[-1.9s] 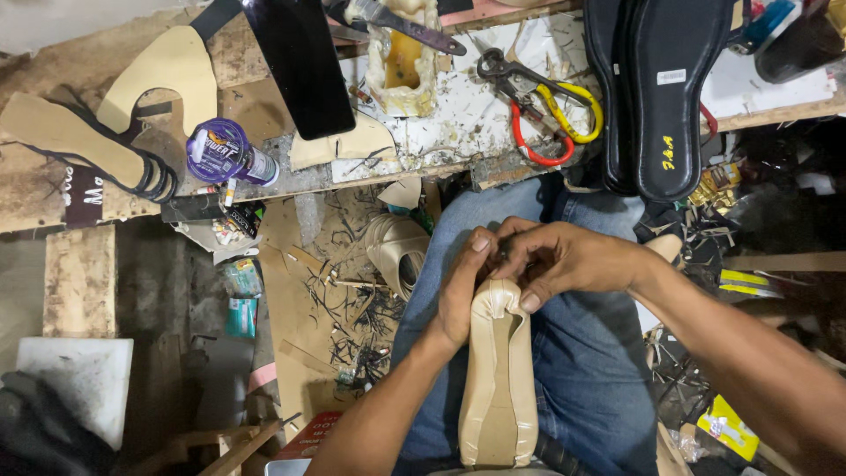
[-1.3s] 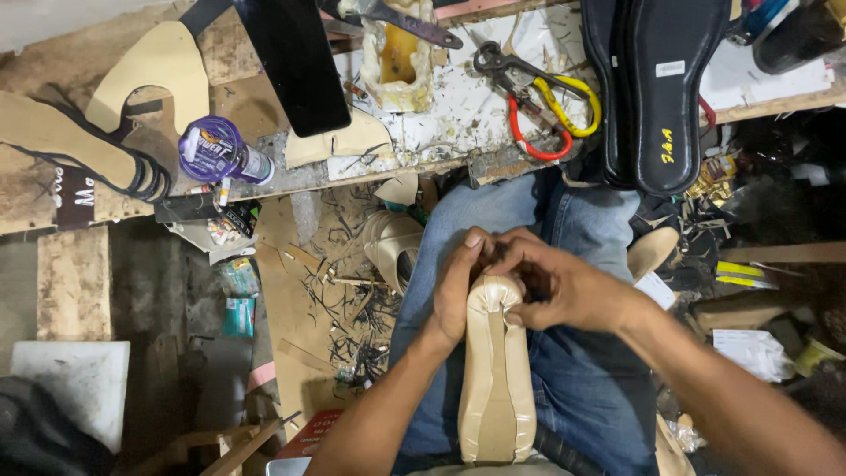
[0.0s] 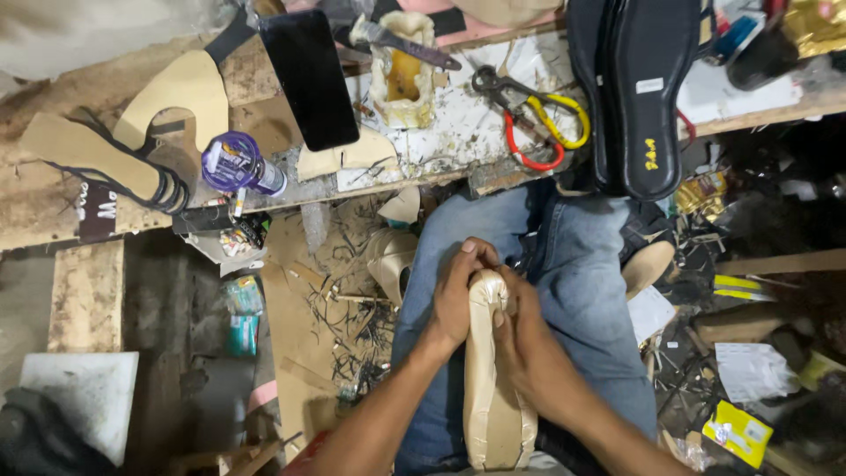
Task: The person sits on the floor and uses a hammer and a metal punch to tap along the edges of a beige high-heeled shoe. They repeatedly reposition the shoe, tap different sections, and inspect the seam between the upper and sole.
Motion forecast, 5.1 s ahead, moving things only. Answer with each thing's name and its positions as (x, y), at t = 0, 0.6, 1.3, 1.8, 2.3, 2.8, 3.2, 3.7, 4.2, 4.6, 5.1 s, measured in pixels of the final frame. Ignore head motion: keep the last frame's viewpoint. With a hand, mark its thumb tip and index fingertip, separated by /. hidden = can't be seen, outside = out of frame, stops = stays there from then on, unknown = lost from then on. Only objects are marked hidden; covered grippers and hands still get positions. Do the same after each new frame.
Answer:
beige shoe on a last: (497, 372) (536, 299) (562, 301) (546, 301) (539, 292) (542, 295) (544, 286) (532, 288) (531, 287) (541, 299) (536, 296)
cobbler's hammer: (549, 421) (549, 421) (565, 379) (527, 303) (643, 310) (523, 301) (583, 401) (531, 315) (702, 430) (777, 399) (703, 451)
left hand: (467, 243)/(492, 262) (486, 304)/(463, 250) (524, 322)/(490, 251) (512, 326)/(476, 263) (496, 318)/(463, 258) (489, 312)/(463, 264) (490, 317)/(460, 252) (485, 315)/(454, 255) (472, 297)/(453, 262) (554, 346)/(531, 257) (539, 326)/(523, 265)
right hand: (500, 313)/(505, 269) (533, 345)/(521, 275) (576, 393)/(575, 373) (547, 313)/(544, 283) (527, 330)/(532, 305) (534, 324)/(546, 316) (522, 355)/(519, 324) (518, 316)/(506, 264) (581, 358)/(575, 340) (702, 391)/(680, 357) (624, 397)/(619, 362)

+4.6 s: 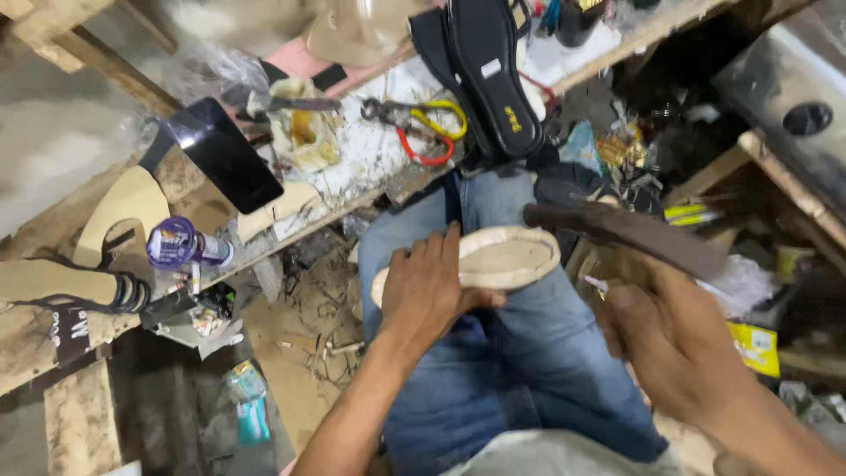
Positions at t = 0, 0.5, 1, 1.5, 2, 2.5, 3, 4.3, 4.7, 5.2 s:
beige shoe on a last: (473, 262) (473, 263) (467, 266) (468, 268) (343, 272) (359, 300) (377, 298) (412, 294) (486, 333) (475, 317)
cobbler's hammer: (628, 245) (631, 335) (526, 251) (539, 372) (497, 380) (662, 344) (535, 367) (465, 381) stops
left hand: (500, 299)/(451, 228) (488, 290)/(451, 240) (478, 291)/(449, 243) (479, 300)/(453, 231) (282, 277)/(356, 231) (303, 297)/(351, 254) (306, 306)/(376, 253) (321, 327)/(329, 234) (393, 342)/(377, 256) (343, 297)/(370, 259)
right hand: (606, 277)/(586, 260) (575, 322)/(563, 294) (536, 268)/(534, 283) (534, 372)/(526, 358) (494, 408)/(492, 379) (605, 389)/(573, 369) (532, 394)/(524, 386) (463, 336)/(446, 275) (506, 336)/(486, 289) (522, 296)/(518, 247)

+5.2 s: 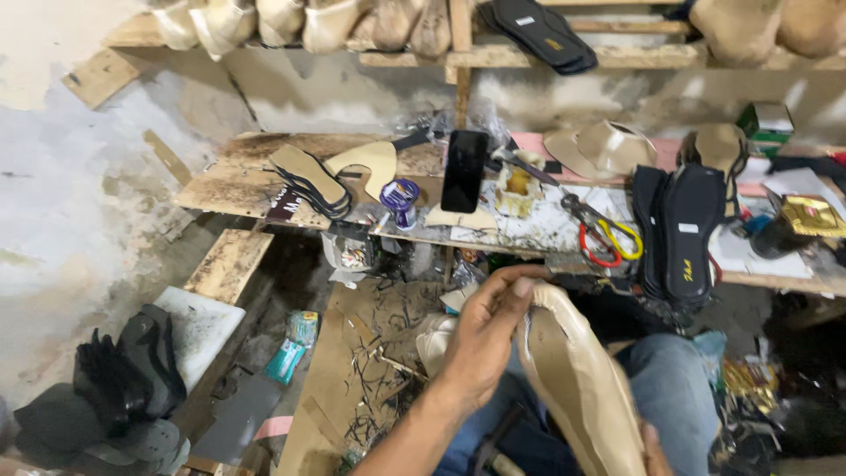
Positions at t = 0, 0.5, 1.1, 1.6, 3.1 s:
beige shoe on a last: (582, 381) (569, 291) (565, 325) (565, 341) (580, 338)
dark metal pincers: (587, 213) (587, 213) (587, 213) (593, 196) (655, 423)
left hand: (523, 293)/(542, 287) (575, 319)/(556, 261) (524, 333)/(518, 288) (524, 344)/(514, 307) (536, 329)/(537, 300)
right hand: (623, 397)/(633, 366) (687, 375)/(695, 339) (601, 249)/(605, 241) (586, 175)/(597, 176) (653, 409)/(658, 399)

